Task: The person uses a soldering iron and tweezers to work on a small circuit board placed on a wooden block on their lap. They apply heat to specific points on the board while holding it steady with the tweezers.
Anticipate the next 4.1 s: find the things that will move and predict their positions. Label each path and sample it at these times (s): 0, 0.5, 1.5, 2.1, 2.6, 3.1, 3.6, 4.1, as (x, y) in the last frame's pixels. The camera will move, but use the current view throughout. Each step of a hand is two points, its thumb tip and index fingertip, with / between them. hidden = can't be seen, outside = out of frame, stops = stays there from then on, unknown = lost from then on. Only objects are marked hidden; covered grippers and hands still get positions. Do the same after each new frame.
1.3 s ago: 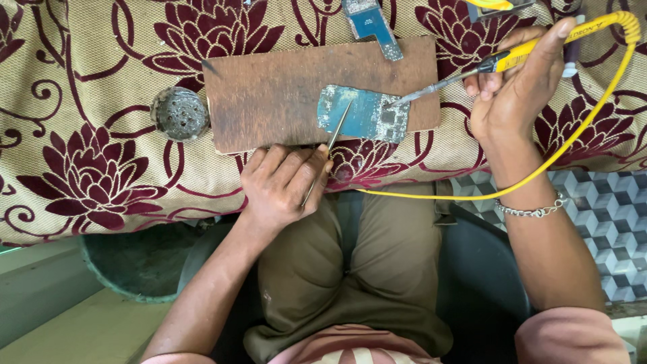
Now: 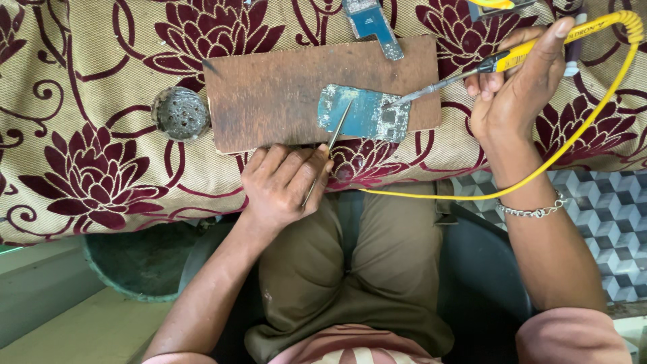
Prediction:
yellow soldering iron: (489, 64) (491, 63) (503, 74) stops
right hand: (573, 32)/(510, 61) (575, 32)/(512, 60) (590, 30)/(529, 59) (590, 24)/(539, 56) (587, 25)/(532, 61) (589, 22)/(536, 57) (592, 22)/(537, 55) (585, 23)/(531, 59)

